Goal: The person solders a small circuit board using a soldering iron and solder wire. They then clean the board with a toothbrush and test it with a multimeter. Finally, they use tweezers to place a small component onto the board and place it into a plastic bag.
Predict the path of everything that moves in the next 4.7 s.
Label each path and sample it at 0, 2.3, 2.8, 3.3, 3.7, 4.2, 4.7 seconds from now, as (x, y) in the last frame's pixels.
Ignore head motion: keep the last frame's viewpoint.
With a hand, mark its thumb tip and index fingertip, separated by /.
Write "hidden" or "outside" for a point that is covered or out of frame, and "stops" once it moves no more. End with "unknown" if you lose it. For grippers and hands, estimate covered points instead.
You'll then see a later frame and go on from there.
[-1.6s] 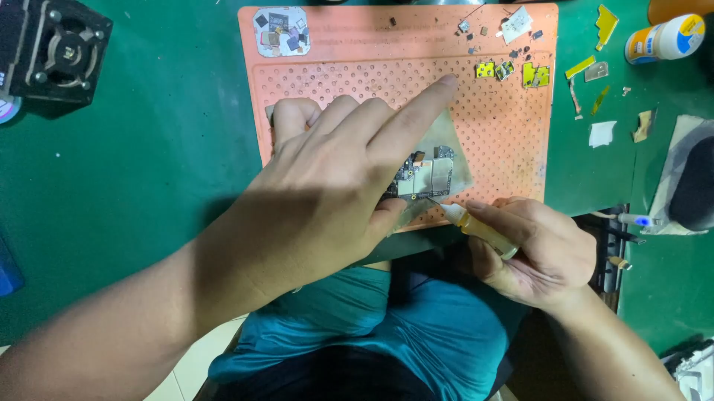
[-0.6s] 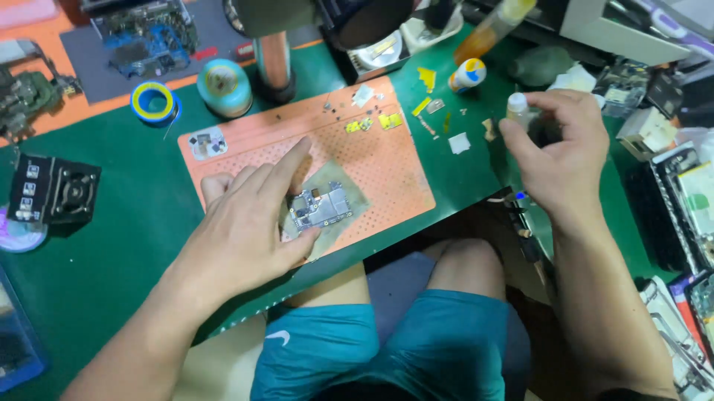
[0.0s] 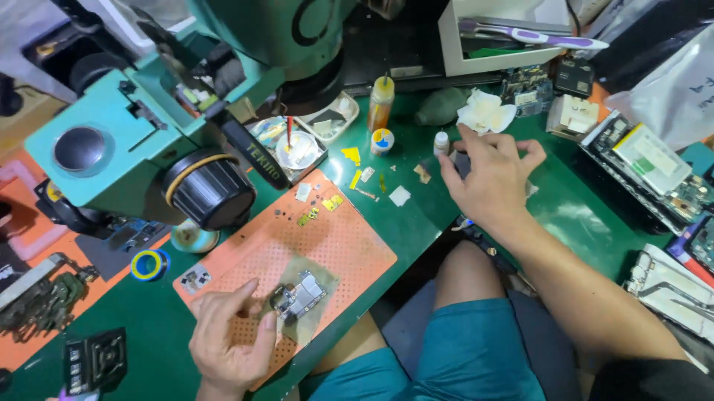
purple-labelled solder wick spool: (76, 397) outside outside (260, 390) (316, 352) (313, 338) (315, 337)
green-handled soldering iron: hidden hidden hidden (464, 274) (362, 311) (356, 305) (348, 308)
left hand: (270, 313)/(254, 286) outside outside (266, 400)/(259, 390) (316, 361)/(312, 359) (313, 353)/(312, 343) (313, 357)/(314, 341)

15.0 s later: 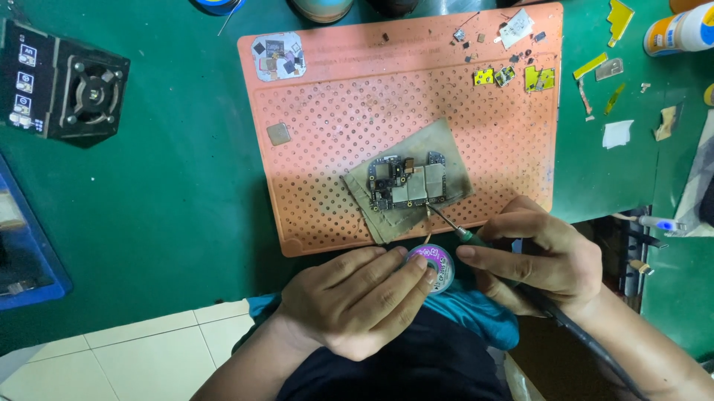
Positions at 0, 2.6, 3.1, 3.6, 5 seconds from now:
small phone circuit board: (407, 182) (407, 182) (407, 182) (407, 182) (386, 176)
purple-labelled solder wick spool: (428, 270) (229, 119) (197, 150) (187, 143) (187, 143)
left hand: (423, 301)/(430, 278) (231, 151)/(220, 127) (178, 237)/(177, 224) (388, 277)/(362, 214) (455, 256)/(449, 200)

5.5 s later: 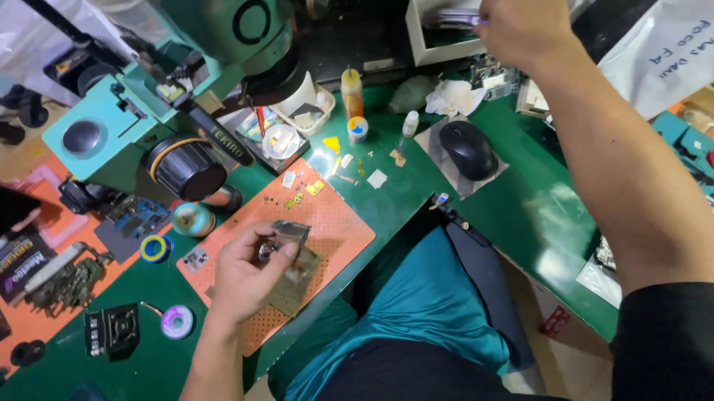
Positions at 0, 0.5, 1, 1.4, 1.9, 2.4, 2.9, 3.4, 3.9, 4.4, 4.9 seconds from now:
small phone circuit board: (283, 243) (280, 233) (293, 249) (291, 249) (330, 268) (395, 260) (405, 253) (411, 262) (418, 250) (428, 253) (421, 251)
purple and white toothbrush: (474, 19) (448, 147) (427, 255) (422, 257) (451, 277) (452, 257) (455, 256) (462, 259) (483, 253) (478, 254) (484, 258)
left hand: (291, 247)/(285, 238) (284, 238)/(273, 223) (298, 253)/(289, 238) (298, 252)/(286, 240) (333, 270)/(329, 259) (396, 257)/(381, 258) (408, 253)/(388, 254) (415, 260)/(385, 263) (421, 246)/(388, 251) (434, 251)/(403, 252) (425, 246)/(388, 250)
right hand: (478, 24)/(485, 22) (477, 75)/(486, 60) (439, 268)/(449, 264) (427, 262)/(436, 261) (451, 285)/(455, 270) (465, 272)/(456, 252) (464, 268)/(453, 250) (463, 270)/(456, 255) (484, 262)/(481, 251) (480, 263)/(472, 249) (486, 264)/(479, 249)

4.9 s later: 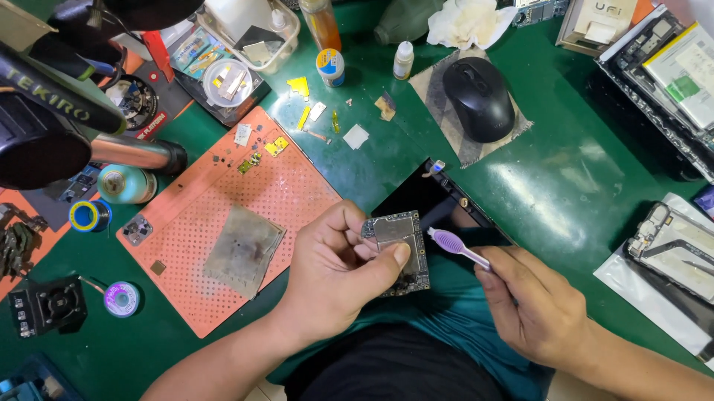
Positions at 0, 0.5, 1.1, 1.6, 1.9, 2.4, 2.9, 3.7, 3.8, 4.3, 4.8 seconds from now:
small phone circuit board: (398, 253) (395, 246) (410, 256) (409, 246) (402, 235) (389, 255) (409, 364) (287, 323) (266, 292) (244, 277) (244, 277)
purple and white toothbrush: (483, 263) (475, 255) (490, 245) (501, 264) (483, 258) (427, 134) (400, 137) stops
left hand: (402, 249)/(350, 252) (397, 243)/(353, 252) (417, 254)/(372, 259) (409, 248)/(372, 246) (403, 239)/(366, 245) (394, 282)/(385, 252) (378, 395)/outside (250, 389)/(195, 384) outside (174, 400)/outside outside
right hand: (485, 272)/(478, 252) (478, 268)/(469, 247) (492, 258)/(485, 239) (503, 272)/(498, 245) (485, 270)/(475, 243) (444, 162)/(430, 137) (492, 261)/(478, 229) (312, 323)/(305, 281) (270, 312)/(258, 272) (265, 364)/(247, 356) outside

